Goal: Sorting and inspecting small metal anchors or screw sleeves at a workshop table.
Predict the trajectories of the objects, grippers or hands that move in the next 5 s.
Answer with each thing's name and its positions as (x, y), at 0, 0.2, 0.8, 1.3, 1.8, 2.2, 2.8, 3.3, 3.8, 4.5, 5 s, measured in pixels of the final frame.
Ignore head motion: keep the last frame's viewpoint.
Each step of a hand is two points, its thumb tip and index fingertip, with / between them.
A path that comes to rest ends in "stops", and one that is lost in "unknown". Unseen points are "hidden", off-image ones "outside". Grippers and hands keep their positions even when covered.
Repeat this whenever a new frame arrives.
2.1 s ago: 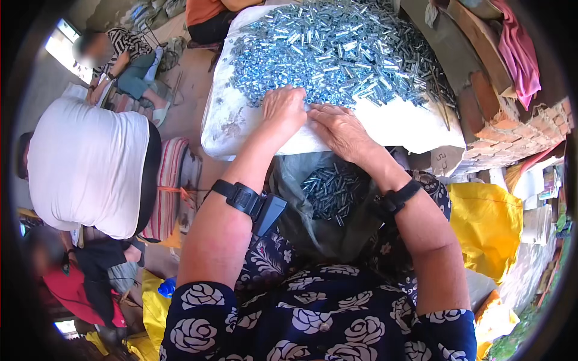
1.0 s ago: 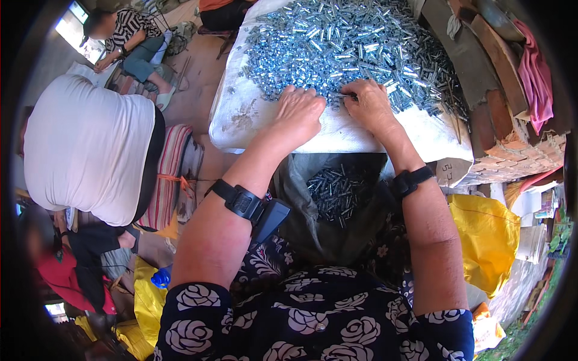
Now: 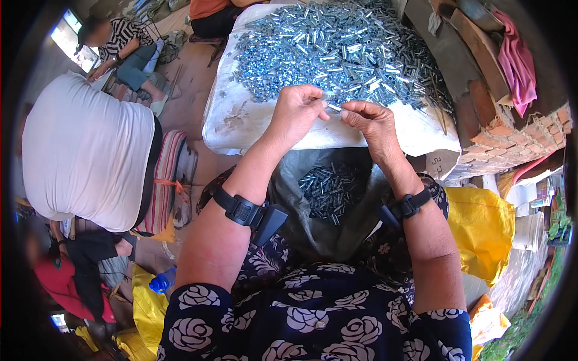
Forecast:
small metal anchor sleeve: (335, 107) (334, 117) (347, 111) (343, 109) (344, 112) (354, 126) (365, 143) (372, 143) (361, 173) hidden hidden
left hand: (328, 103)/(327, 98) (328, 108)/(328, 103) (329, 111)/(329, 106) (336, 108)/(335, 105) (337, 111)/(338, 107) (350, 128)/(354, 123) (361, 145)/(365, 140) (368, 147)/(372, 144) (368, 131)/(367, 131) (359, 115)/(361, 116) (353, 115)/(353, 112)
right hand: (343, 115)/(343, 107) (337, 127)/(336, 114) (344, 123)/(344, 104) (356, 110)/(357, 106) (357, 112)/(358, 107) (368, 127)/(365, 121) (377, 142)/(370, 137) (384, 142)/(377, 137) (371, 164)/(366, 161) (377, 109)/(375, 102) (378, 122)/(375, 105)

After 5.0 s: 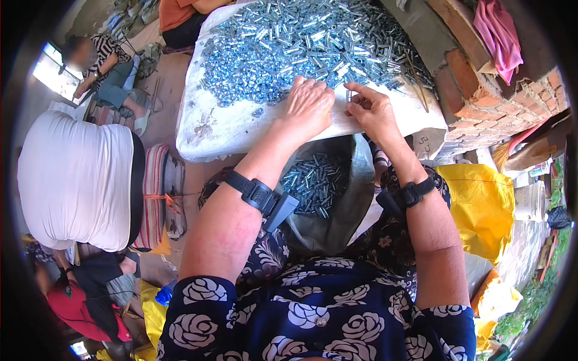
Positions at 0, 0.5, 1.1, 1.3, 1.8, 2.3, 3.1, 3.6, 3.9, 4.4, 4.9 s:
small metal anchor sleeve: (349, 97) (347, 100) (336, 104) (336, 104) (340, 101) (339, 99) (344, 130) (350, 148) hidden hidden hidden
small metal anchor sleeve: hidden hidden hidden hidden hidden hidden hidden hidden hidden (393, 91) (370, 99)
left hand: (324, 105)/(324, 101) (334, 98)/(334, 95) (330, 110)/(332, 97) (329, 112)/(327, 102) (325, 102)/(325, 97) (329, 101)/(330, 97) (341, 137)/(346, 128) (347, 155)/(349, 154) (334, 127)/(331, 127) (326, 101)/(328, 101) (326, 100)/(329, 99)
right hand: (351, 108)/(346, 91) (358, 97)/(357, 95) (348, 102)/(348, 100) (349, 102)/(349, 100) (352, 99)/(351, 99) (356, 97)/(353, 97) (354, 123)/(351, 122) (359, 133)/(353, 136) (373, 113)/(369, 111) (399, 98)/(400, 90) (379, 104)/(379, 97)

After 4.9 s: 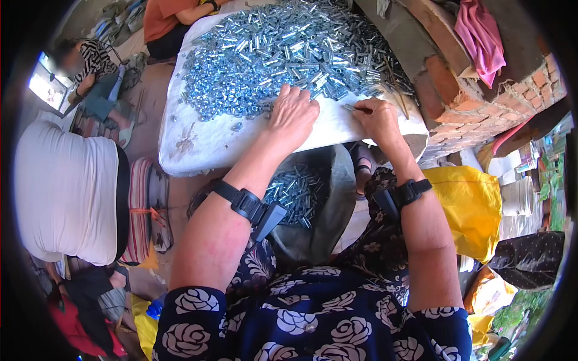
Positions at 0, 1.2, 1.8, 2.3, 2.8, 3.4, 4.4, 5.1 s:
small metal anchor sleeve: (350, 108) (315, 115) (317, 114) (312, 112) (312, 120) (318, 153) hidden hidden
left hand: (304, 112)/(307, 110) (313, 119)/(312, 117) (303, 114)/(302, 107) (305, 112)/(305, 108) (304, 120)/(306, 114) (316, 161)/(319, 156) (298, 110)/(302, 108) (293, 106)/(295, 103)
right hand: (358, 113)/(358, 106) (316, 131)/(314, 105) (326, 111)/(327, 106) (327, 111)/(327, 107) (326, 119)/(325, 115) (330, 147)/(325, 145) (317, 108)/(313, 102) (332, 112)/(329, 108)

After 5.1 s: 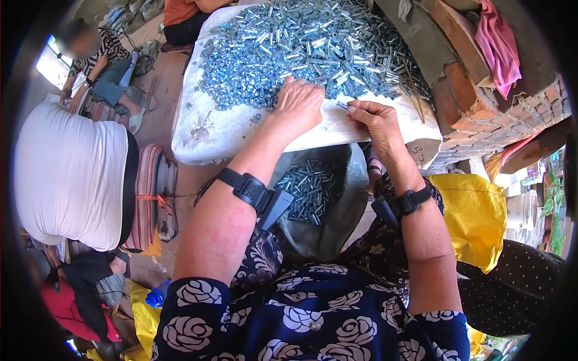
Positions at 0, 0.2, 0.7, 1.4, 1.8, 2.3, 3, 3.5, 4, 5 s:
small metal anchor sleeve: (342, 106) (343, 106) (336, 106) (341, 105) (340, 107) (338, 113) (341, 119) (343, 148) hidden hidden
left hand: (313, 101)/(315, 99) (318, 99)/(317, 94) (327, 102)/(328, 98) (330, 103)/(332, 99) (327, 105)/(330, 102) (326, 111)/(326, 109) (334, 123)/(339, 114) (342, 157)/(345, 154) (326, 178)/(327, 169) (311, 139)/(310, 134)
right hand: (352, 110)/(349, 106) (353, 111)/(351, 107) (348, 111)/(345, 107) (355, 108)/(353, 104) (350, 113)/(351, 109) (351, 120)/(352, 115) (354, 121)/(350, 116) (351, 146)/(346, 142) (331, 55)/(331, 39) (341, 77)/(336, 64)

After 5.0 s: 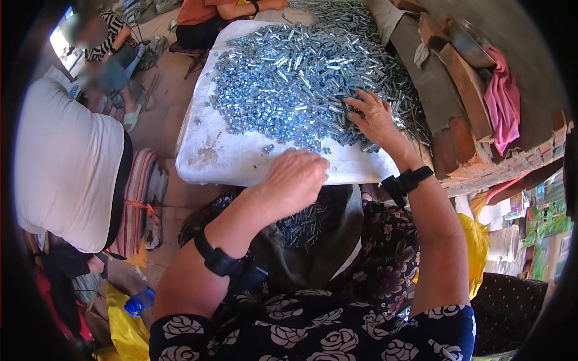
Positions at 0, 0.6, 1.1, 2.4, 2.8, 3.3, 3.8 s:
small metal anchor sleeve: hidden hidden hidden (345, 166) (356, 158) stops
left hand: (322, 178)/(322, 173) (324, 153)/(325, 152) (323, 153)/(329, 151) (347, 158)/(345, 157) (342, 157)/(340, 155) (350, 158)/(349, 155) (347, 153)/(347, 148)
right hand: (353, 117)/(350, 103) (363, 149)/(361, 135) (365, 151)/(360, 146) (348, 171)/(346, 157) (354, 168)/(353, 155) (360, 161)/(356, 150) (368, 157)/(367, 151)

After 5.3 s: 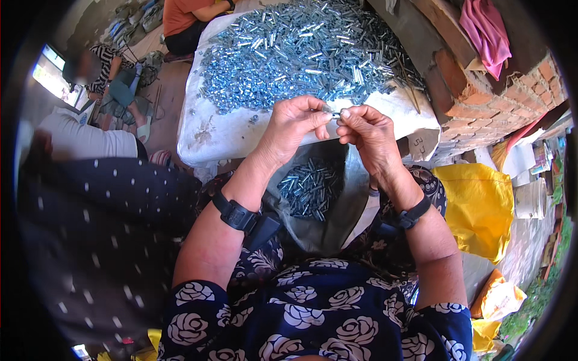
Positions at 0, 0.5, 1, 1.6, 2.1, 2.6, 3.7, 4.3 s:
small metal anchor sleeve: (335, 116) (338, 124) (338, 157) hidden hidden hidden hidden hidden
small metal anchor sleeve: hidden hidden hidden hidden (344, 101) (341, 105) (331, 113) (333, 118)
left hand: (327, 116)/(329, 112) (331, 127)/(335, 118) (334, 160)/(336, 158) (309, 106)/(307, 100) (307, 108)/(309, 105) (316, 102)/(318, 95) (323, 110)/(324, 111) (324, 120)/(322, 121)
right hand: (348, 113)/(346, 114) (351, 122)/(347, 122) (347, 148)/(342, 149) (356, 104)/(355, 95) (351, 105)/(349, 98) (349, 109)/(346, 108) (344, 114)/(339, 114) (338, 122)/(337, 121)

